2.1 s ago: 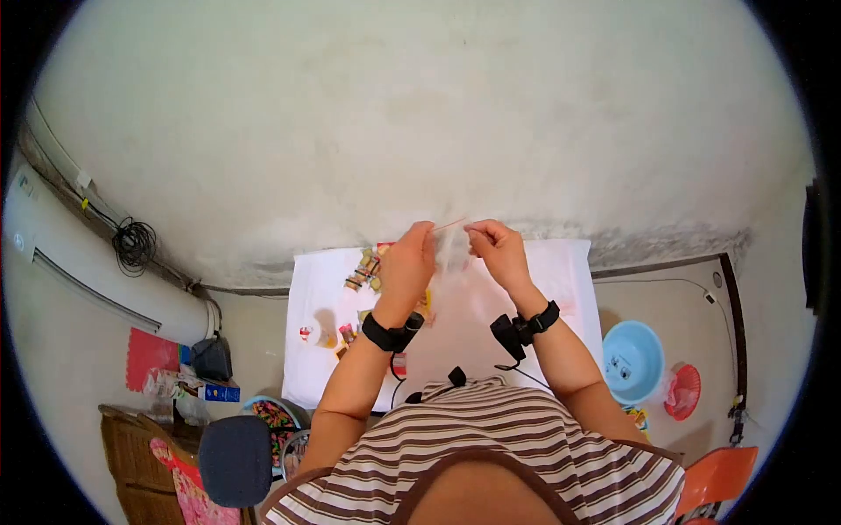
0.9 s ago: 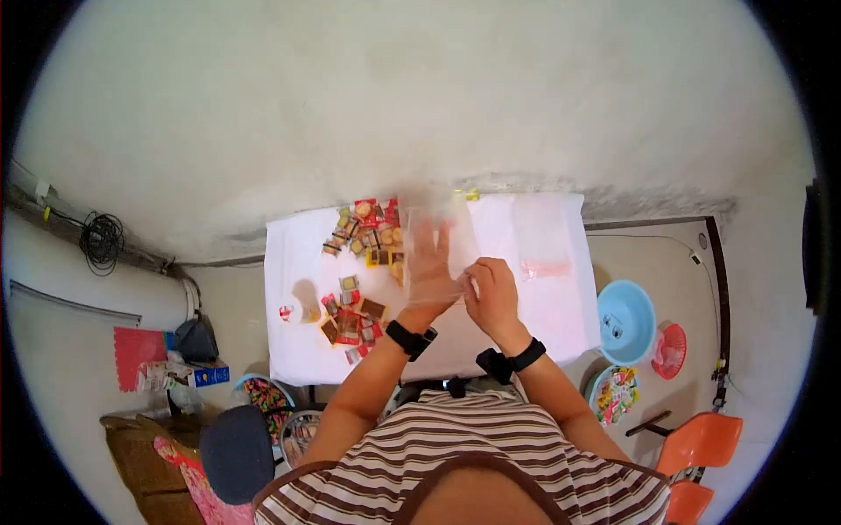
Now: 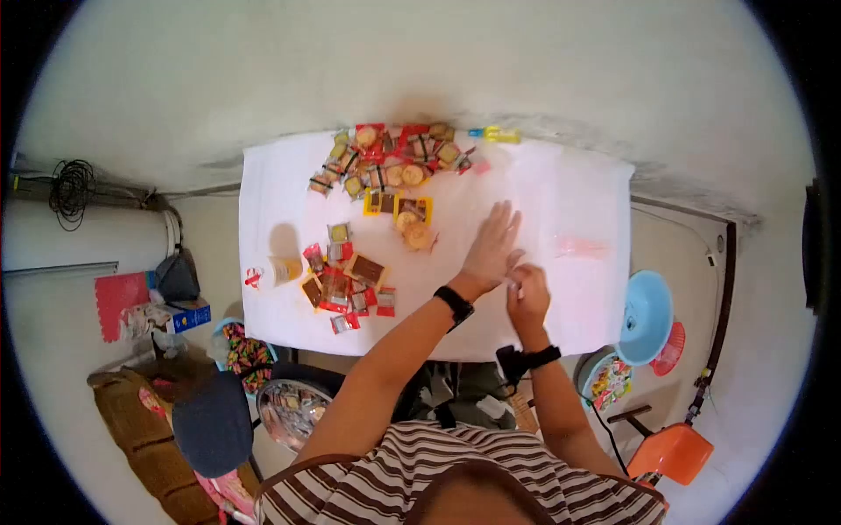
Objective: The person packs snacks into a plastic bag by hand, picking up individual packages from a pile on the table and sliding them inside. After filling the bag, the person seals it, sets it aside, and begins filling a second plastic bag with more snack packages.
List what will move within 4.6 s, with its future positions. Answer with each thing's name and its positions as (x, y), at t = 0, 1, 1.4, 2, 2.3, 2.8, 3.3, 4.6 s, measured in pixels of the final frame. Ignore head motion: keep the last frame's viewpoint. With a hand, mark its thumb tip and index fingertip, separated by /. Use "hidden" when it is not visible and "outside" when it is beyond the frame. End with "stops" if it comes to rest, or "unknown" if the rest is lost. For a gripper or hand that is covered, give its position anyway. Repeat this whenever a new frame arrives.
clear plastic zip bag: (497, 226) (490, 195) (490, 195) (490, 216) stops
round cracker in clear wrapper: (418, 238) (422, 236) (444, 256) (493, 250) (495, 222) (488, 199) stops
pale round cracker in clear wrapper: hidden hidden (428, 233) (428, 233) (428, 233) (428, 233) (428, 233) (489, 256)
left hand: (522, 249)/(518, 212) (414, 250)/(409, 246) (428, 267)/(427, 263) (471, 246)/(472, 239) (466, 258)/(469, 251) stops
right hand: (515, 275)/(513, 267) (435, 245)/(447, 228) (446, 260)/(454, 252) (492, 262)/(490, 255) (500, 246)/(498, 238) (497, 249)/(487, 238) (510, 249)/(492, 236) (498, 252)/(499, 252)

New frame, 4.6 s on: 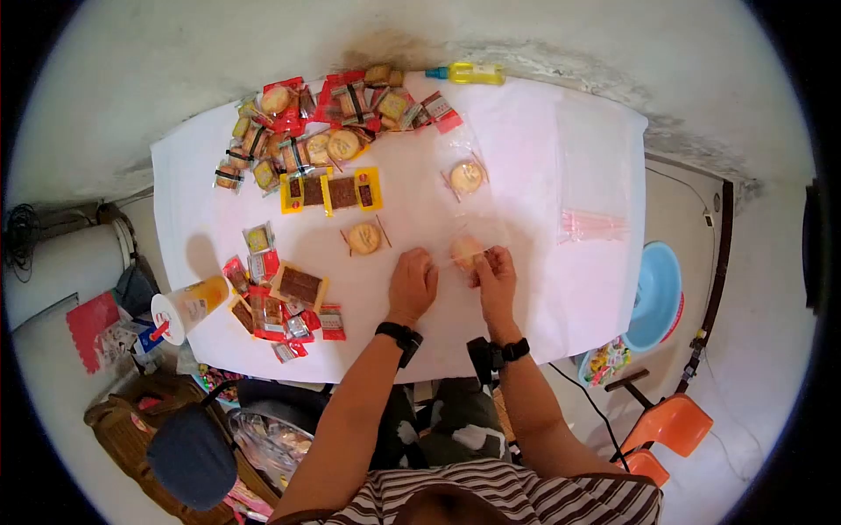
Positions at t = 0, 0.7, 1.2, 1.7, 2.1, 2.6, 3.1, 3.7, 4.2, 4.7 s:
clear plastic zip bag: (464, 193) (448, 190) (447, 194) (453, 196) (449, 196) (444, 196) (445, 188) (421, 191) stops
pale round cracker in clear wrapper: (467, 252) (427, 194) (407, 161) stops
round cracker in clear wrapper: (364, 238) (364, 238) (364, 238) (354, 245) (455, 274) (445, 211) (446, 174) stops
small square yellow cake packet: (392, 106) (392, 106) (392, 106) (392, 106) (392, 106) (392, 106) (392, 106) (384, 107) (368, 161) (368, 161)
right hand: (479, 250)/(480, 249) (492, 222)/(455, 210) (479, 259)/(463, 250) (371, 237)/(371, 219) (471, 267)/(471, 264) (462, 230)/(464, 214) (487, 222)/(472, 207) (396, 120)/(400, 85) (402, 114)/(409, 104) (400, 117)/(409, 102)

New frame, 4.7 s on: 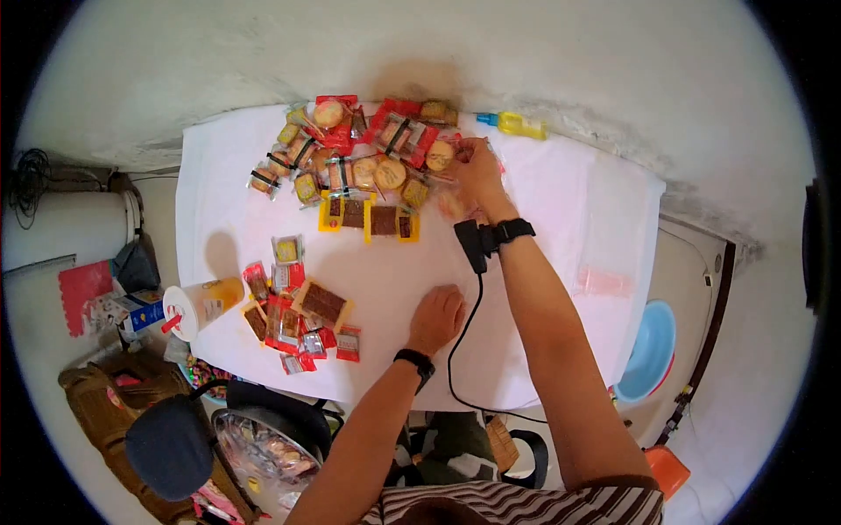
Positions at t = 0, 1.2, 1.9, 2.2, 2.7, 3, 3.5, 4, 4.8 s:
clear plastic zip bag: (460, 234) (476, 235) (473, 227) (484, 224) (489, 227) (479, 228) (481, 233) (485, 235) (491, 238)
round cracker in clear wrapper: (440, 156) (463, 248) stops
round cracker in clear wrapper: (390, 175) (390, 175) (390, 175) (389, 174) (453, 246) (492, 291) (480, 254) (482, 199) (485, 198)
right hand: (450, 157)/(460, 144) (487, 264)/(485, 250) (466, 271)/(471, 256) (392, 189)/(382, 166) (393, 179)/(389, 161) (514, 286)/(503, 277) (500, 261)/(492, 258) (528, 244)/(503, 212) (547, 279)/(516, 248)

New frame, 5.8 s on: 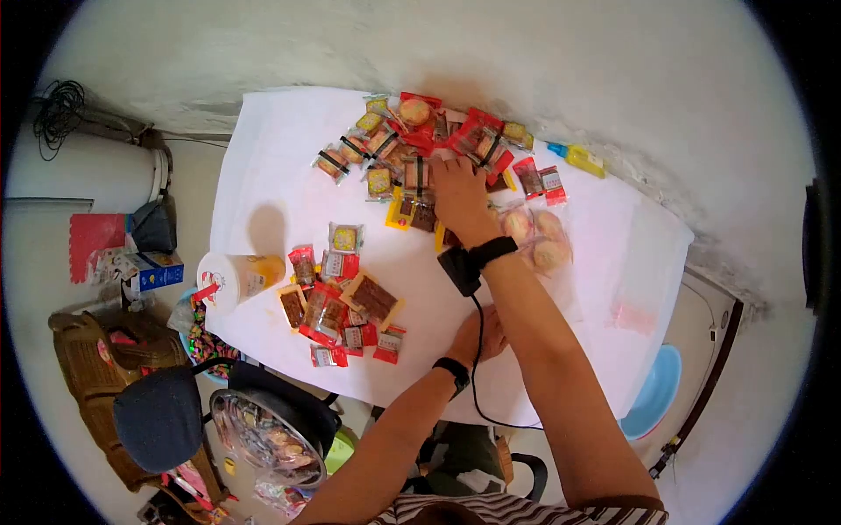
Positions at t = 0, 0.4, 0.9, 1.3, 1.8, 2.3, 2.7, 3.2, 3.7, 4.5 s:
round cracker in clear wrapper: (448, 187) (453, 196) (535, 349) (544, 282) (540, 266) stops
round cracker in clear wrapper: (414, 112) (414, 112) (414, 112) (414, 112) (414, 112) (414, 112) (414, 112) (414, 111) (472, 193) (544, 320)
large red snack packet: hidden hidden (481, 143) (481, 143) (481, 143) (477, 138) (480, 145) (481, 155) (483, 164) (483, 164)
black-striped biscuit packet: (489, 146) (489, 146) (489, 146) (489, 146) (489, 146) (486, 148) (481, 188) (474, 241) stops
right hand: (441, 181)/(441, 161) (455, 197)/(463, 179) (541, 346)/(547, 333) (556, 294)/(553, 284) (547, 307)/(545, 298) (485, 174)/(506, 128) (476, 192)/(480, 145) (437, 130)/(427, 101) (441, 171)/(438, 154) (551, 318)/(551, 307)

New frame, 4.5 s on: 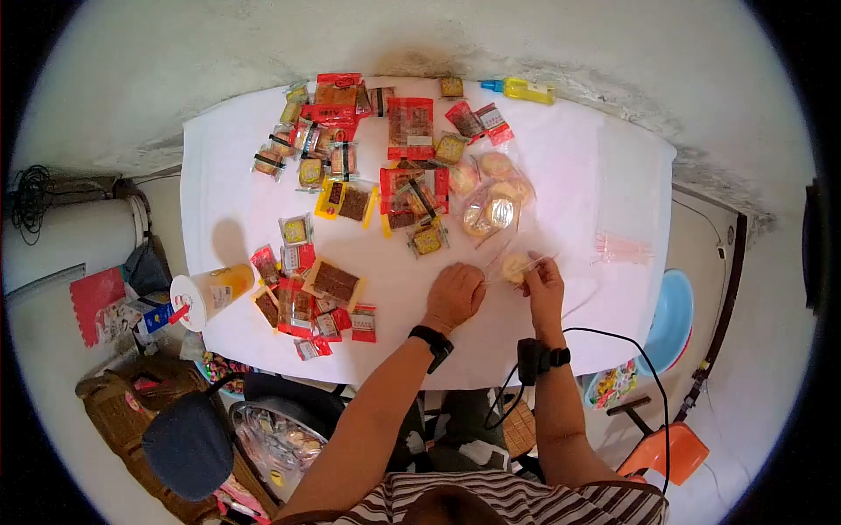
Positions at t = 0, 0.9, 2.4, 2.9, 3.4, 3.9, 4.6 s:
clear plastic zip bag: (502, 218) (490, 214) (507, 200) (496, 225) (510, 204) (511, 215) hidden
round cracker in clear wrapper: (518, 268) (486, 216) hidden hidden hidden hidden hidden
yellow-edged brown snack packet: (347, 201) (347, 201) (347, 201) (353, 265) (370, 285) stops
large red snack packet: (410, 127) (410, 127) (410, 127) (410, 127) (410, 127) (410, 127) (395, 158)
large red snack packet: (338, 94) (338, 94) (336, 96) (343, 225) stops
left hand: (482, 281)/(479, 276) (485, 288)/(482, 283) (474, 302)/(475, 297) (479, 303)/(484, 292) (470, 309)/(473, 296) (473, 304)/(472, 298) (478, 305)/(478, 292)
right hand: (524, 265)/(523, 252) (542, 276)/(536, 262) (315, 164)/(302, 121) (342, 257)/(335, 234) (306, 138)/(307, 97) (356, 188)/(347, 151) (394, 138)/(395, 127)

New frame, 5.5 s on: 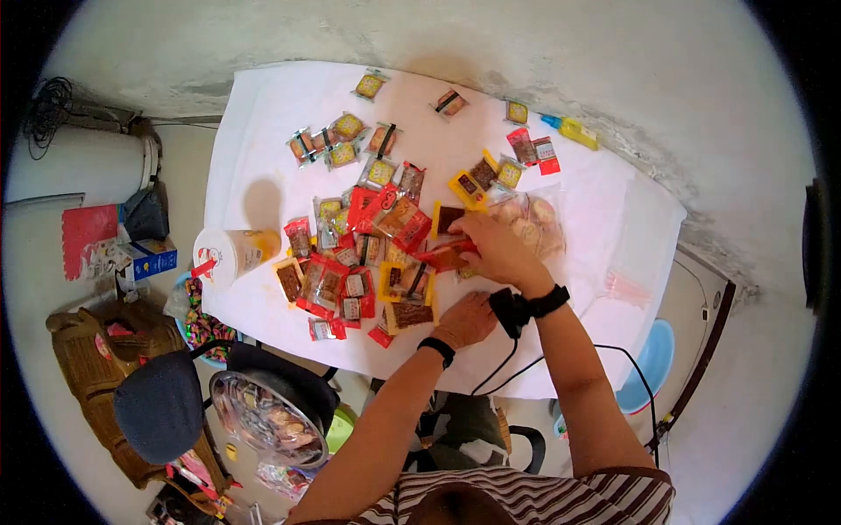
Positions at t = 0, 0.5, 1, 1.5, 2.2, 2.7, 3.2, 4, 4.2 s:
clear plastic zip bag: (531, 236) (542, 229) (527, 253) (576, 315) (574, 458) (572, 423) (587, 345) (554, 342) (545, 344)
round cracker in clear wrapper: hidden hidden hidden hidden hidden hidden hidden (383, 311) (476, 378)
large red snack packet: (449, 255) (445, 184) stops
left hand: (494, 317)/(495, 307) (494, 315)/(496, 307) (498, 313)/(499, 307) (522, 338)/(525, 333) (522, 466)/(534, 457) (515, 420)/(513, 405) (403, 245)/(387, 217) (386, 321)/(380, 304) (468, 384)/(473, 364)
right hand: (464, 250)/(457, 234) (476, 177)/(479, 154) (562, 294)/(564, 287) (611, 319)/(602, 316) (625, 436)/(632, 432) (629, 409)/(633, 406) (622, 365)/(625, 364) (561, 377)/(564, 376) (547, 383)/(552, 380)

